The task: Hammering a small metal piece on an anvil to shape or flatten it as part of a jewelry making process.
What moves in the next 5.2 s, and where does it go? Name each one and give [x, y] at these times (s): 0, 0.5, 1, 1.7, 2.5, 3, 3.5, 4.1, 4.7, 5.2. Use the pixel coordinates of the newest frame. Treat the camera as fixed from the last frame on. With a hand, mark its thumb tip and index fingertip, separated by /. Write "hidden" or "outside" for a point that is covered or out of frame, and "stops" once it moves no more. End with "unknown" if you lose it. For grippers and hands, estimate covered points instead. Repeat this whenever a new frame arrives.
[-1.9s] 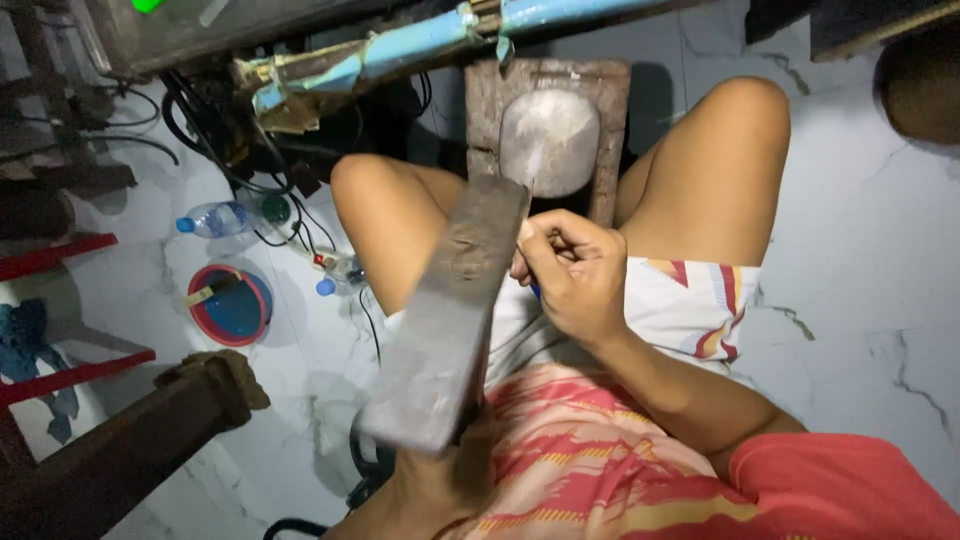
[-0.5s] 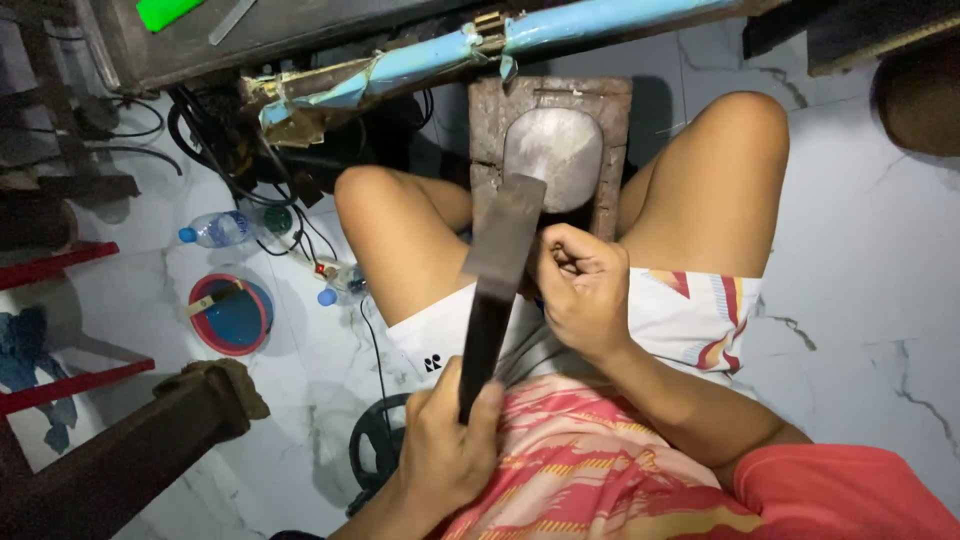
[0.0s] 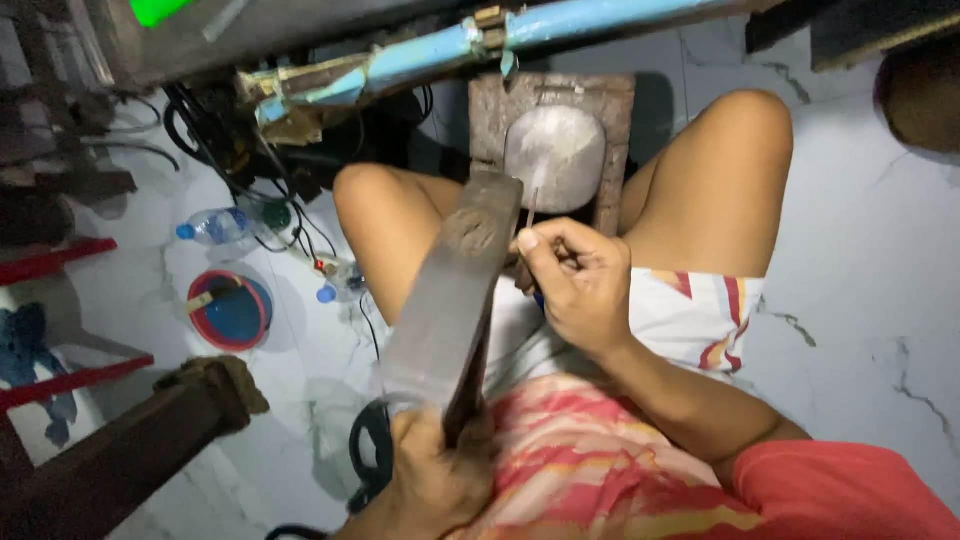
black-handled steel hammer: [454, 315] [497, 292] [481, 313] [486, 313] [447, 283] [478, 276] [481, 276] [479, 263] [471, 262] [458, 269]
left hand: [480, 409]/[481, 409] [492, 392]/[483, 399] [487, 418]/[480, 395] [488, 407]/[464, 429] [460, 369]/[457, 390] [484, 335]/[480, 351] [489, 332]/[480, 351] [487, 321]/[491, 307] [481, 321]/[492, 317] [466, 332]/[480, 327]
right hand: [526, 232]/[522, 263] [539, 233]/[534, 261] [537, 229]/[523, 248] [533, 225]/[523, 251] [523, 226]/[514, 239] [526, 225]/[525, 238] [550, 220]/[531, 235] [533, 229]/[529, 242] [537, 231]/[524, 237] [533, 219]/[528, 202]

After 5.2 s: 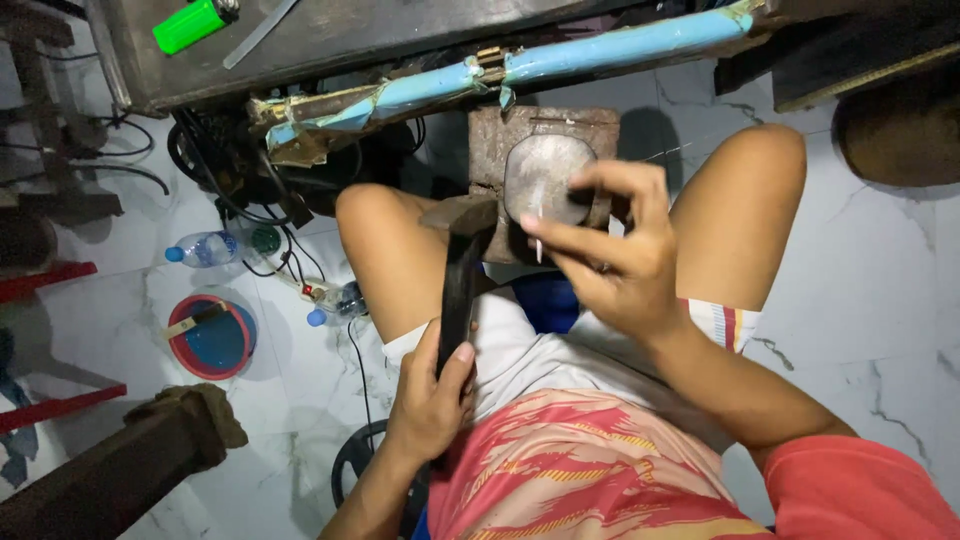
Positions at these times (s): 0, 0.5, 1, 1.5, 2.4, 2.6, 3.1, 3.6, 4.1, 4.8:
black-handled steel hammer: [459, 285] [484, 309] [493, 303] [478, 322] [486, 309] [486, 316] [474, 318] [495, 305] [485, 327] [496, 302]
thin copper strip: [538, 240] [533, 230] hidden hidden hidden hidden hidden hidden [535, 204] hidden
left hand: [466, 345]/[479, 342] [483, 387]/[493, 350] [501, 370]/[496, 370] [499, 414]/[477, 404] [499, 385]/[484, 400] [491, 417]/[500, 398] [497, 404]/[478, 417] [501, 383]/[488, 391] [509, 435]/[487, 392] [501, 379]/[485, 399]
right hand: [533, 235]/[529, 219] [526, 253]/[521, 246] [539, 261]/[541, 286] [533, 248]/[529, 274] [533, 252]/[527, 274] [533, 249]/[527, 273] [540, 250]/[529, 274] [534, 249]/[526, 268] [533, 245]/[528, 268] [537, 242]/[531, 268]

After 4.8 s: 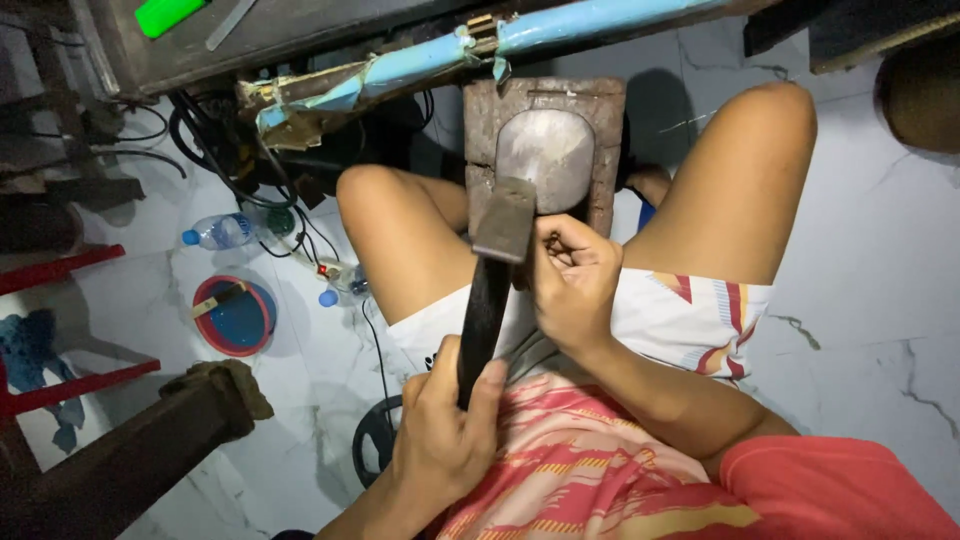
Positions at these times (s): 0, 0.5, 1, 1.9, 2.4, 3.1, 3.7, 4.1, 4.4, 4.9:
left hand: [494, 368]/[478, 388] [491, 379]/[478, 393] [490, 382]/[474, 393] [494, 366]/[478, 379] [493, 368]/[476, 379] [484, 329]/[480, 337] [495, 322]/[483, 338] stops
right hand: [533, 226]/[525, 254] [534, 226]/[518, 241] [538, 229]/[526, 253] [539, 232]/[530, 260] [540, 236]/[532, 260] [535, 226]/[513, 245] [541, 228]/[520, 245] [543, 227]/[521, 244] [545, 226]/[522, 245] [557, 221]/[525, 244]

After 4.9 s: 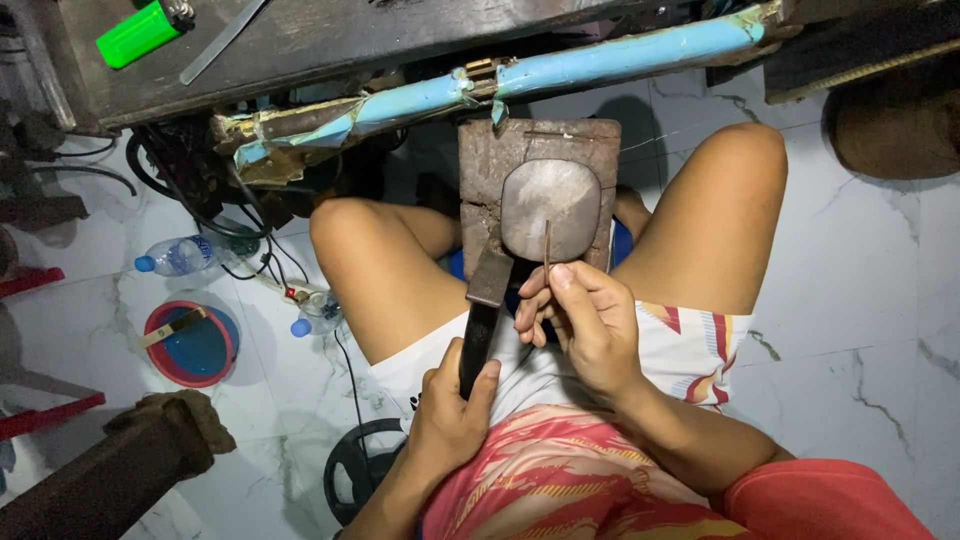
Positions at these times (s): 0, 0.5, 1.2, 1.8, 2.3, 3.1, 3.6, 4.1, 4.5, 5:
black-handled steel hammer: [482, 320] [482, 320] [483, 319] [470, 317] [496, 336] [497, 336] [457, 390] [493, 332] [491, 356] [498, 337]
thin copper strip: [547, 246] [549, 243] [551, 267] [539, 263] hidden hidden [534, 250] hidden hidden hidden
left hand: [493, 364]/[478, 381] [493, 364]/[481, 379] [493, 365]/[480, 380] [479, 380]/[473, 399] [504, 418]/[484, 437] [502, 421]/[488, 429] [501, 455]/[469, 407] [499, 420]/[483, 428] [500, 449]/[483, 453] [499, 412]/[483, 423]
right hand: [558, 271]/[524, 292] [562, 271]/[529, 297] [570, 279]/[563, 279] [531, 286]/[524, 273] [542, 281]/[533, 284] [538, 288]/[531, 296] [530, 286]/[526, 277] [538, 283]/[526, 278] stops

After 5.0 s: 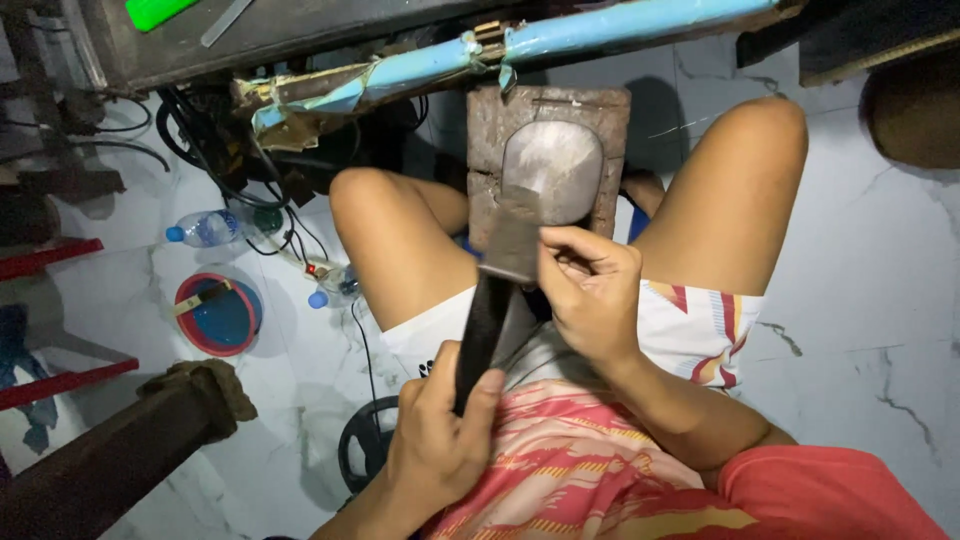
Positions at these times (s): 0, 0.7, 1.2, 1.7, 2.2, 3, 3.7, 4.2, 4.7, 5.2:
black-handled steel hammer: [492, 300] [468, 241] [491, 230] [504, 255] stops
thin copper strip: hidden [548, 208] [549, 213] [551, 211] [742, 97] outside outside [905, 144] hidden hidden
left hand: [490, 372]/[476, 384] [493, 298]/[455, 223] [509, 279]/[471, 192] [402, 189]/[410, 146] [576, 129]/[576, 65] [604, 135]/[603, 116] [623, 146]/[617, 115] [621, 130]/[612, 119] [614, 129]/[599, 125] [612, 133]/[599, 124]
right hand: [532, 246]/[522, 241] [551, 243]/[602, 240] [578, 222]/[593, 218] [573, 228]/[591, 219] [852, 62]/[836, 57] outside outside [915, 156]/[914, 141] [932, 143]/[916, 135] [903, 146]/[896, 143]

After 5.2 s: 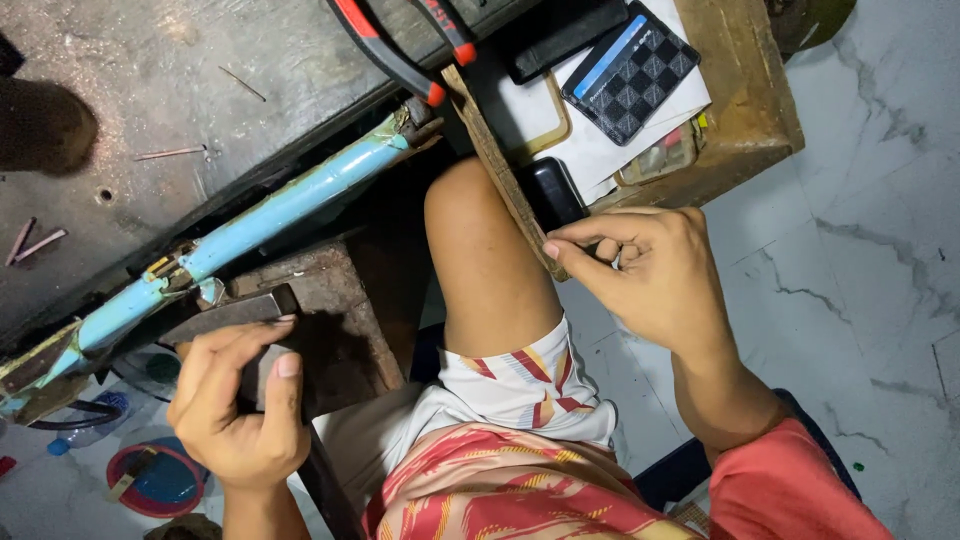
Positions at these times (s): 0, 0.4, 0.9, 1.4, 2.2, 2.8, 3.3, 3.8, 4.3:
wooden drawer: [618, 112] [618, 112] [618, 112] [621, 115] [565, 26] stops
thin copper strip: [170, 153] [170, 153] [170, 153] [170, 153] [170, 153] [155, 156] outside outside outside
thin copper strip: [21, 241] [21, 241] [21, 241] [21, 241] [21, 241] [4, 215] outside [73, 197] [80, 186]
left hand: [288, 350]/[284, 332] [287, 350]/[284, 333] [285, 349]/[284, 334] [288, 351]/[286, 330] [256, 388]/[244, 358] [49, 323]/[34, 304] outside outside outside
right hand: [555, 244]/[552, 240] [550, 244]/[547, 236] [546, 242]/[546, 238] [552, 246]/[552, 243] [391, 63]/[413, 73] [157, 168]/[145, 159] outside outside outside

